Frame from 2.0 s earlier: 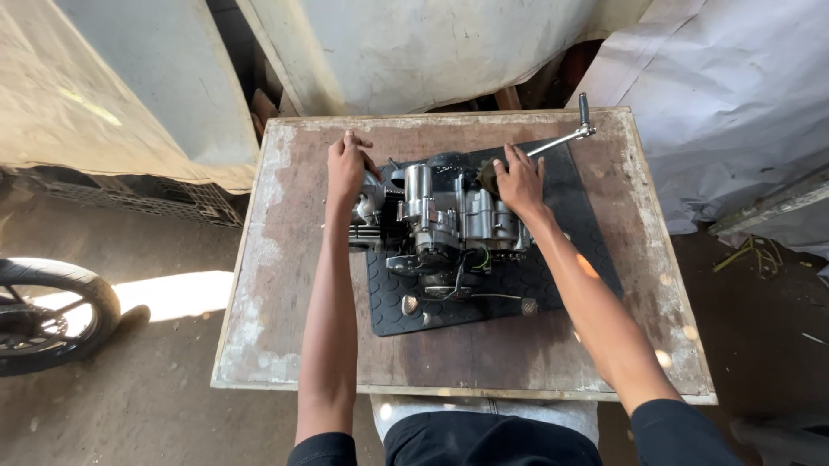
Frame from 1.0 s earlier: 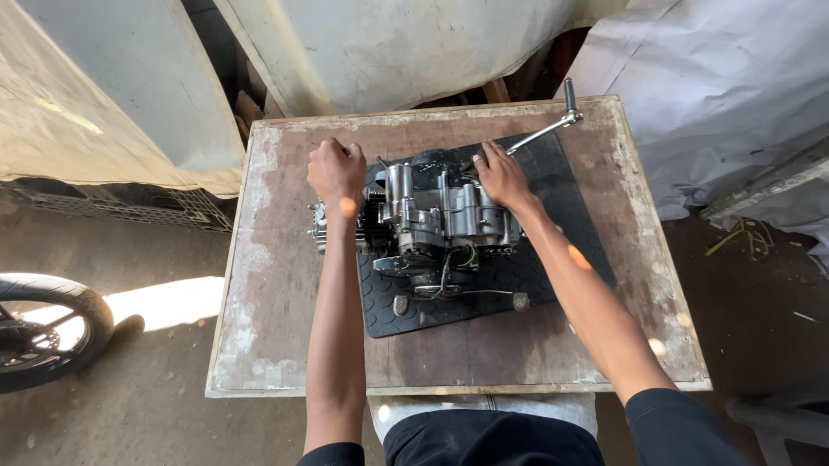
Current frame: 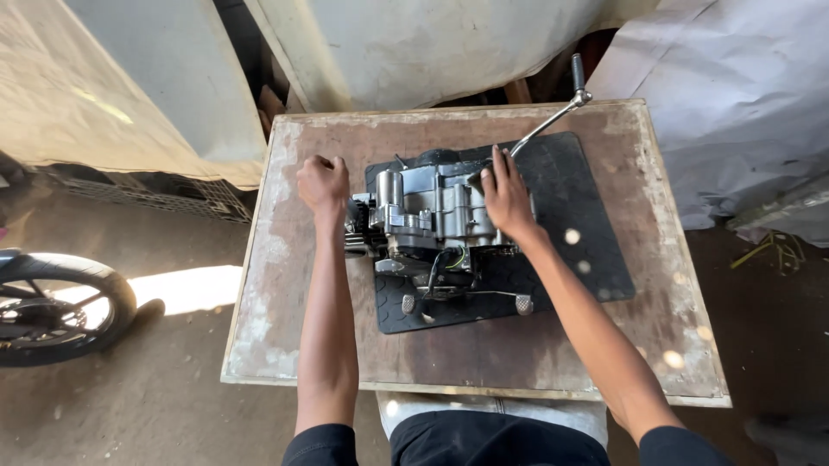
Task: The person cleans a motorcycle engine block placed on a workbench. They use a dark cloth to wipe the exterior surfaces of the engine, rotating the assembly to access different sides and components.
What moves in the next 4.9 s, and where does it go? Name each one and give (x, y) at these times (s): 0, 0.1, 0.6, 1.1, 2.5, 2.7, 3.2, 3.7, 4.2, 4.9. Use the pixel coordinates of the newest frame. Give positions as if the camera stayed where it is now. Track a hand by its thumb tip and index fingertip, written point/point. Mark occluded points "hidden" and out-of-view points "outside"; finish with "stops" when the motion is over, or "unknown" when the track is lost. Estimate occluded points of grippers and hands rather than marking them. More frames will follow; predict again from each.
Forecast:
dark cloth: (484, 180) (492, 171) (506, 204) (482, 172) (498, 178) (495, 215) (485, 170) (516, 207) (486, 159) (511, 209)
left hand: (336, 163)/(336, 174) (336, 159)/(334, 167) (394, 175)/(366, 165) (380, 188)/(381, 181) (386, 180)/(381, 173) (387, 182)/(381, 175) (385, 183)/(380, 178) (387, 180)/(382, 173) (390, 182)/(384, 174) (393, 184)/(387, 174)
right hand: (481, 170)/(491, 144) (483, 161)/(493, 139) (478, 202)/(491, 175) (462, 159)/(488, 140) (484, 167)/(493, 156) (477, 218)/(495, 195) (472, 154)/(488, 141) (482, 219)/(498, 190) (473, 156)/(495, 134) (469, 220)/(487, 183)

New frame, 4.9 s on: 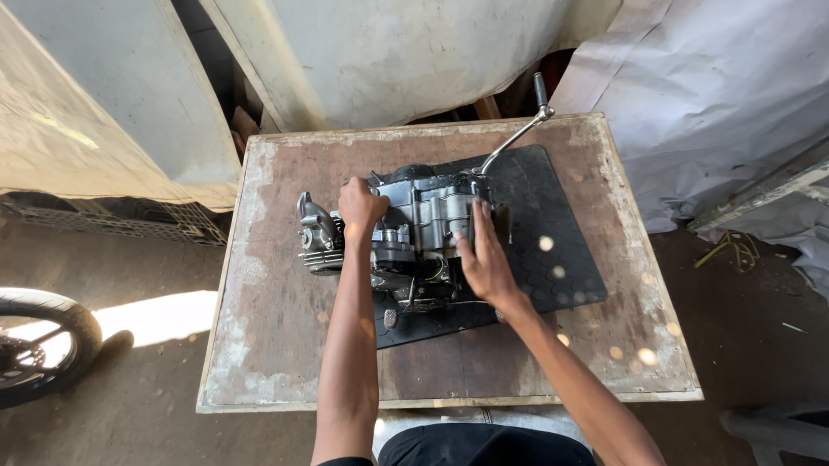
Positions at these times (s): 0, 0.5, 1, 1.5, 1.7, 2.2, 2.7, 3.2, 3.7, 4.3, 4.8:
dark cloth: (496, 223) (499, 198) (501, 219) (491, 197) (486, 205) (481, 190) (492, 201) (507, 201) (516, 236) (502, 183) (494, 191)
left hand: (377, 202)/(371, 192) (375, 198)/(367, 187) (377, 200)/(369, 188) (375, 200)/(366, 193) (382, 194)/(383, 190) (385, 191)/(385, 185) (390, 190)/(392, 181) (389, 186)/(393, 176) (391, 181)/(391, 173) (391, 191)/(358, 172) (389, 199)/(378, 191)
right hand: (455, 235)/(471, 197) (458, 191)/(474, 169) (447, 225)/(473, 178) (459, 175)/(474, 161) (459, 201)/(471, 179) (458, 191)/(475, 167) (465, 191)/(477, 174) (466, 195)/(481, 166) (516, 200)/(508, 210) (505, 175)/(502, 156) (499, 168)/(483, 170)

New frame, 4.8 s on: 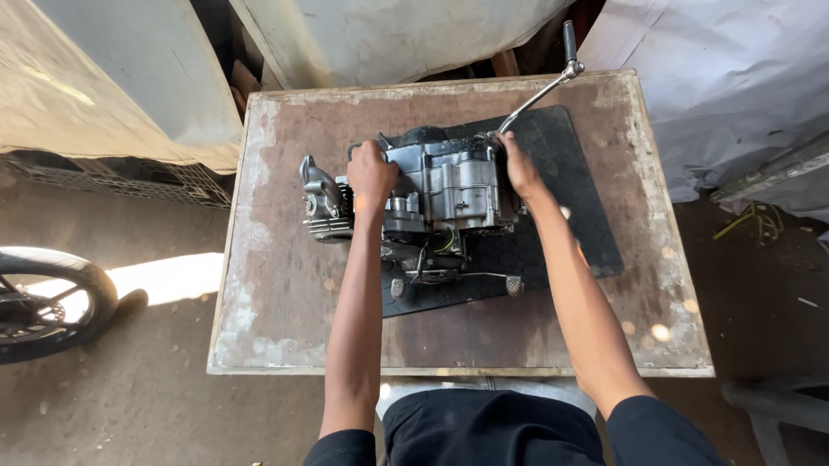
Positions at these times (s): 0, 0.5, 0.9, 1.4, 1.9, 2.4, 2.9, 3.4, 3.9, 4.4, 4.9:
dark cloth: (503, 158) (535, 216) (510, 179) (501, 161) (496, 160) (511, 174) (505, 162) (532, 188) (503, 153) (516, 183) (521, 201)
right hand: (509, 132)/(493, 135) (543, 201)/(543, 191) (469, 182)/(487, 148) (487, 146)/(502, 143) (479, 166)/(497, 147) (497, 174)/(507, 162) (495, 165)/(506, 156) (530, 185)/(535, 188) (503, 146)/(504, 157) (500, 166)/(511, 173) (525, 161)/(514, 185)

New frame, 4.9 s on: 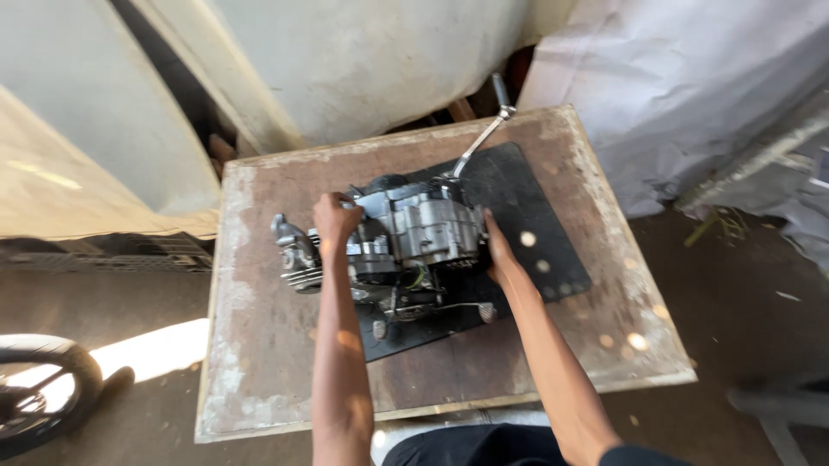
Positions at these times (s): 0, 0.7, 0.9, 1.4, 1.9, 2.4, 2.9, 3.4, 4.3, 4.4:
dark cloth: (487, 238) (470, 214) (476, 215) (469, 211) (469, 217) (458, 236) (441, 180) (450, 188) (349, 236) (348, 237)
left hand: (356, 211)/(354, 204) (360, 211)/(362, 208) (358, 212)/(358, 209) (365, 208)/(360, 209) (375, 203)/(370, 205) (375, 197)/(371, 199) (364, 198)/(360, 202) (363, 202)/(356, 202) (357, 235)/(349, 231) (355, 236)/(344, 227)
right hand: (483, 201)/(479, 224) (444, 212)/(458, 194) (441, 212)/(455, 194) (439, 208)/(455, 190) (450, 205)/(467, 197) (445, 253)/(457, 223) (428, 178)/(432, 172) (446, 188)/(436, 179) (470, 111)/(478, 86) (468, 115)/(475, 83)

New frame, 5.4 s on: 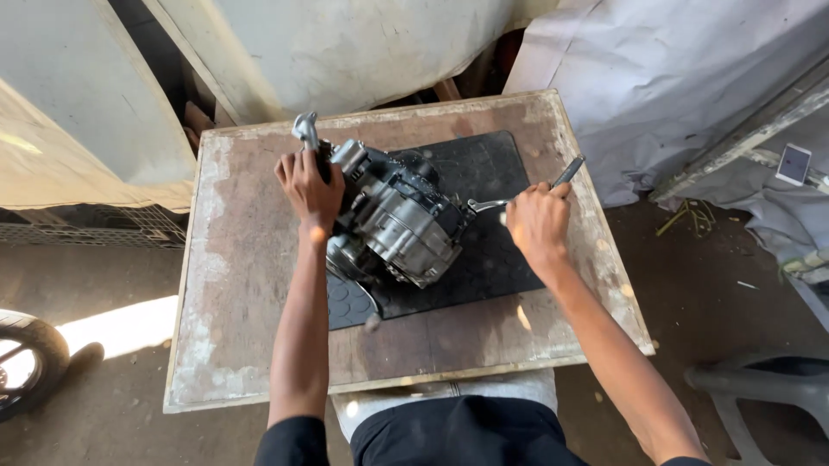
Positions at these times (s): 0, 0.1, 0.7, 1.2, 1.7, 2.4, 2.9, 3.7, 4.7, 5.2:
dark cloth: (323, 162) (316, 159) (321, 187) (305, 198) (313, 185) (323, 168) (325, 165) (318, 169) (412, 162) (443, 190)
left hand: (330, 163)/(319, 160) (324, 160)/(311, 155) (305, 179)/(290, 180) (304, 196)/(280, 192) (306, 181)/(279, 174) (313, 156)/(298, 148) (312, 155)/(304, 154) (308, 160)/(302, 162) (414, 166)/(411, 160) (446, 177)/(431, 161)
right hand: (517, 204)/(537, 199) (514, 210)/(532, 214) (537, 175)/(541, 172) (525, 125)/(521, 122) (548, 141)/(543, 139) (546, 218)/(539, 218) (545, 201)/(544, 202) (420, 160)/(419, 154) (465, 205)/(462, 204) (470, 209)/(468, 194)

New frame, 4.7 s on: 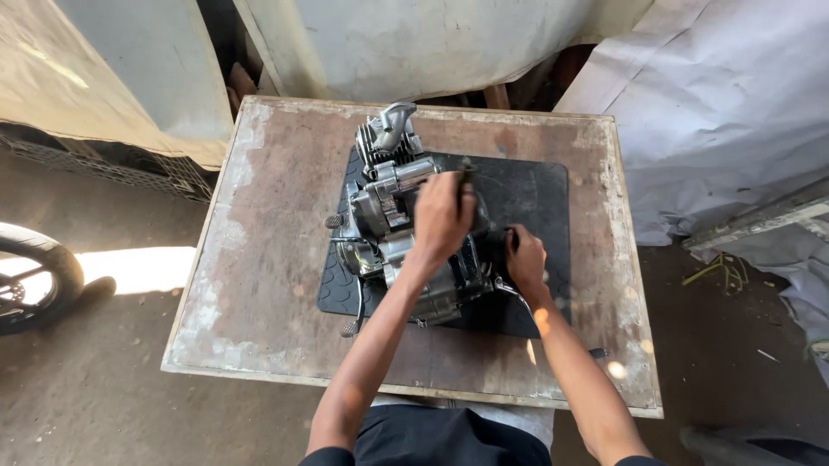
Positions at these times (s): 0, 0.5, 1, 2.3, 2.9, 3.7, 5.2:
dark cloth: (465, 184) (491, 217) (498, 207) (494, 198) (499, 213) (513, 229) (505, 231)
left hand: (467, 188)/(465, 182) (498, 206)/(484, 185) (490, 209)/(482, 180) (472, 201)/(461, 198) (480, 203)/(454, 181) (494, 219)/(456, 194) (488, 216)/(458, 200)
right hand: (509, 232)/(505, 230) (514, 241)/(516, 224) (504, 221)/(515, 203) (488, 192)/(500, 199) (489, 228)/(500, 211) (506, 260)/(504, 239) (499, 252)/(499, 239)

